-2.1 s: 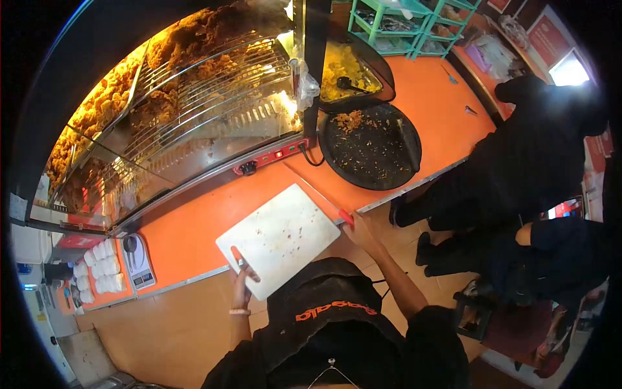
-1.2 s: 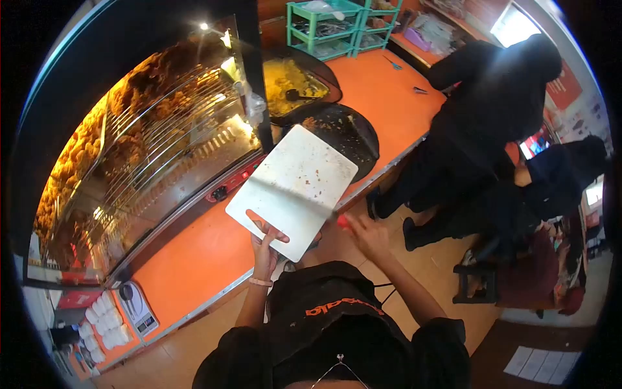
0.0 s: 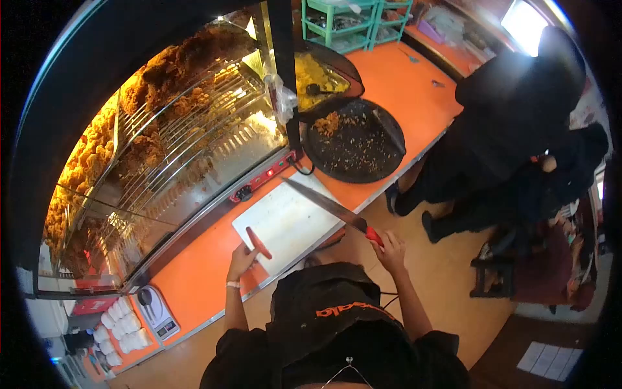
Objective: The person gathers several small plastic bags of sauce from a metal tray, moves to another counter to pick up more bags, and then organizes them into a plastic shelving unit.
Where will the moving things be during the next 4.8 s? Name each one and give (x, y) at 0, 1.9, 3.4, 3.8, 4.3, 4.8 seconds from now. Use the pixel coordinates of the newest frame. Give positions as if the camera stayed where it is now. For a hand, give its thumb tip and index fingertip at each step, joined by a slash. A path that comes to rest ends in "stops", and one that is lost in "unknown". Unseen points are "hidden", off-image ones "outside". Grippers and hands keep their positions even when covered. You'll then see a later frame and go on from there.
red-handled knife: (336, 209) (306, 224) stops
left hand: (258, 250)/(253, 247) (438, 284)/(437, 279) (459, 335)/(456, 331) (462, 369)/(459, 367) outside outside
right hand: (372, 241)/(376, 229) (421, 339)/(419, 336) (408, 367)/(405, 365) outside outside outside

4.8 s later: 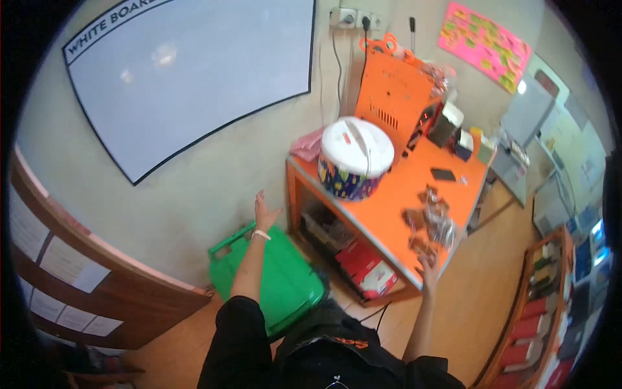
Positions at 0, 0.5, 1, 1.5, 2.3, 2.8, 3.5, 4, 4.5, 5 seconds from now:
patterned rice cooker with white lid: (354, 159) (355, 152) (347, 142) stops
stack of pink plastic bags: (308, 146) (314, 142) (303, 133) (299, 139) hidden hidden hidden hidden hidden hidden
left hand: (281, 209)/(261, 191) (303, 157)/(299, 139) (296, 137)/(291, 138) (291, 199)/(279, 194) outside unknown
right hand: (418, 259)/(428, 249) (368, 181)/(392, 155) (367, 166)/(384, 139) (367, 162)/(378, 145) outside unknown

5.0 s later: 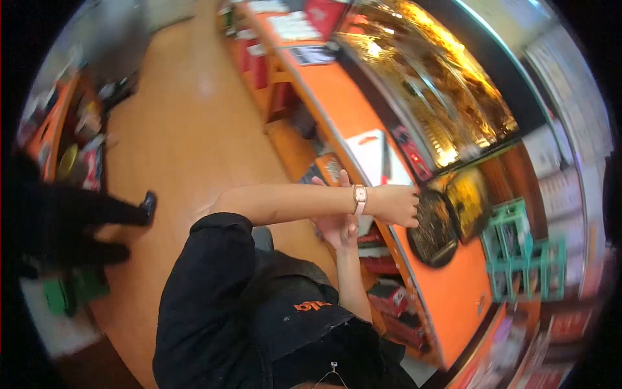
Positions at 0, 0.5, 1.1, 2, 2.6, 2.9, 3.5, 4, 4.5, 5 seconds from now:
left hand: (400, 222)/(405, 219) (286, 55)/(291, 50) (201, 90)/(199, 92) (116, 125)/(119, 128) (128, 72)/(129, 77) (106, 73)/(103, 77) (105, 44)/(101, 47) (102, 34)/(99, 33) (102, 32)/(102, 28) (105, 31)/(104, 30)
right hand: (357, 228)/(345, 172) (240, 57)/(230, 57) (218, 48)/(214, 52) (190, 67)/(191, 71) (174, 45)/(174, 49) (135, 22)/(131, 26) (115, 9)/(112, 11) (104, 42)/(103, 41) stops

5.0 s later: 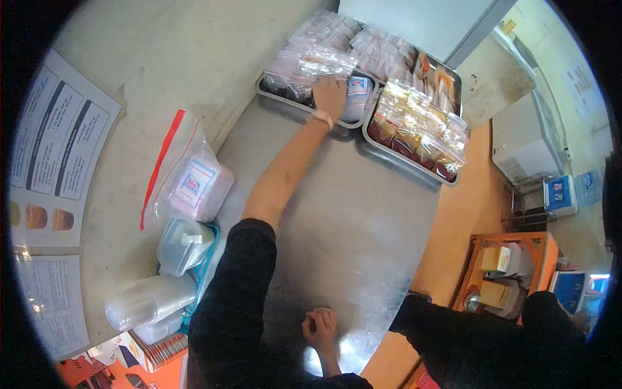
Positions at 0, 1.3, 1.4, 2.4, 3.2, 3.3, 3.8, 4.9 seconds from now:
bunch of dark sauce bags: (326, 88) (327, 94) (326, 91) (404, 366) (369, 237) (366, 239) (359, 241) (359, 245)
bunch of dark sauce bags: hidden hidden hidden hidden (304, 87) (305, 87) (309, 87) (338, 92)
left hand: (338, 96)/(337, 85) (327, 88)/(328, 84) (326, 85)/(328, 81) (465, 326)/(496, 314) (371, 139)/(371, 115) (348, 90)/(342, 72) (338, 75)/(355, 51) (332, 83)/(338, 74)
right hand: (309, 318)/(309, 314) (310, 319)/(310, 314) (309, 317)/(310, 314) (457, 329)/(530, 299) (377, 238)/(380, 240) (373, 241)/(375, 245) (363, 246)/(363, 249) (366, 249)/(367, 252)

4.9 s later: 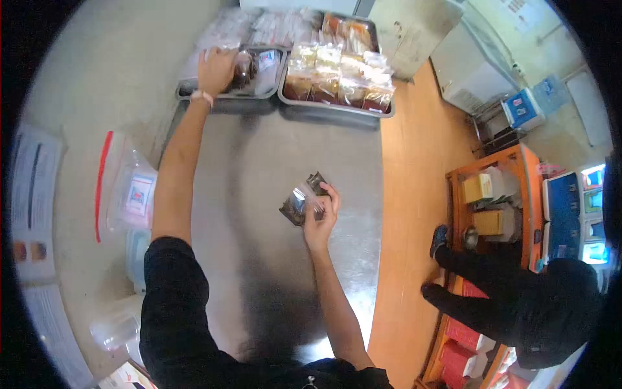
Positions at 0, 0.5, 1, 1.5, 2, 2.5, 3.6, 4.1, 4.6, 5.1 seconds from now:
bunch of dark sauce bags: (303, 200) outside outside outside outside hidden hidden hidden hidden hidden
bunch of dark sauce bags: (238, 68) (320, 364) outside outside outside outside hidden outside outside outside
left hand: (233, 63)/(235, 53) (315, 356)/(317, 347) outside outside outside outside unknown
right hand: (312, 203)/(314, 204) outside outside outside outside unknown

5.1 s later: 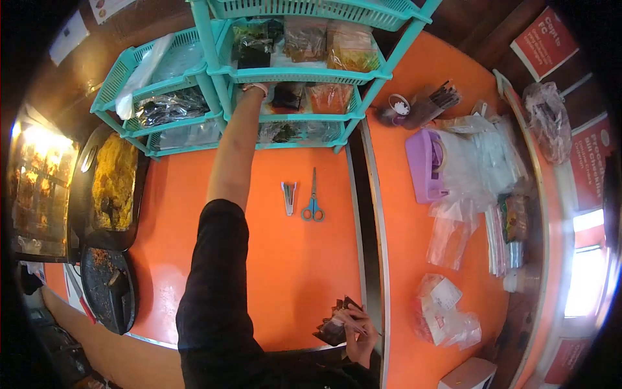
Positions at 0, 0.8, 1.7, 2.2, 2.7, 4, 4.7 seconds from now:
bunch of dark sauce bags: (337, 324) (332, 330) (333, 338) (334, 341) (339, 339) (328, 297) (335, 324)
small orange sauce packet: hidden hidden hidden hidden (263, 194) (236, 228) (236, 228)
left hand: (272, 65)/(263, 59) (283, 102)/(276, 82) (275, 98)/(272, 93) (290, 91)/(283, 99) (258, 189)/(262, 180) (271, 70)/(263, 67) (247, 121)/(240, 100)
right hand: (348, 321)/(347, 323) (339, 327)/(342, 329) (342, 336)/(345, 339) (346, 339)/(346, 339) (349, 335)/(350, 337) (337, 294)/(340, 297) (345, 322)/(346, 324)

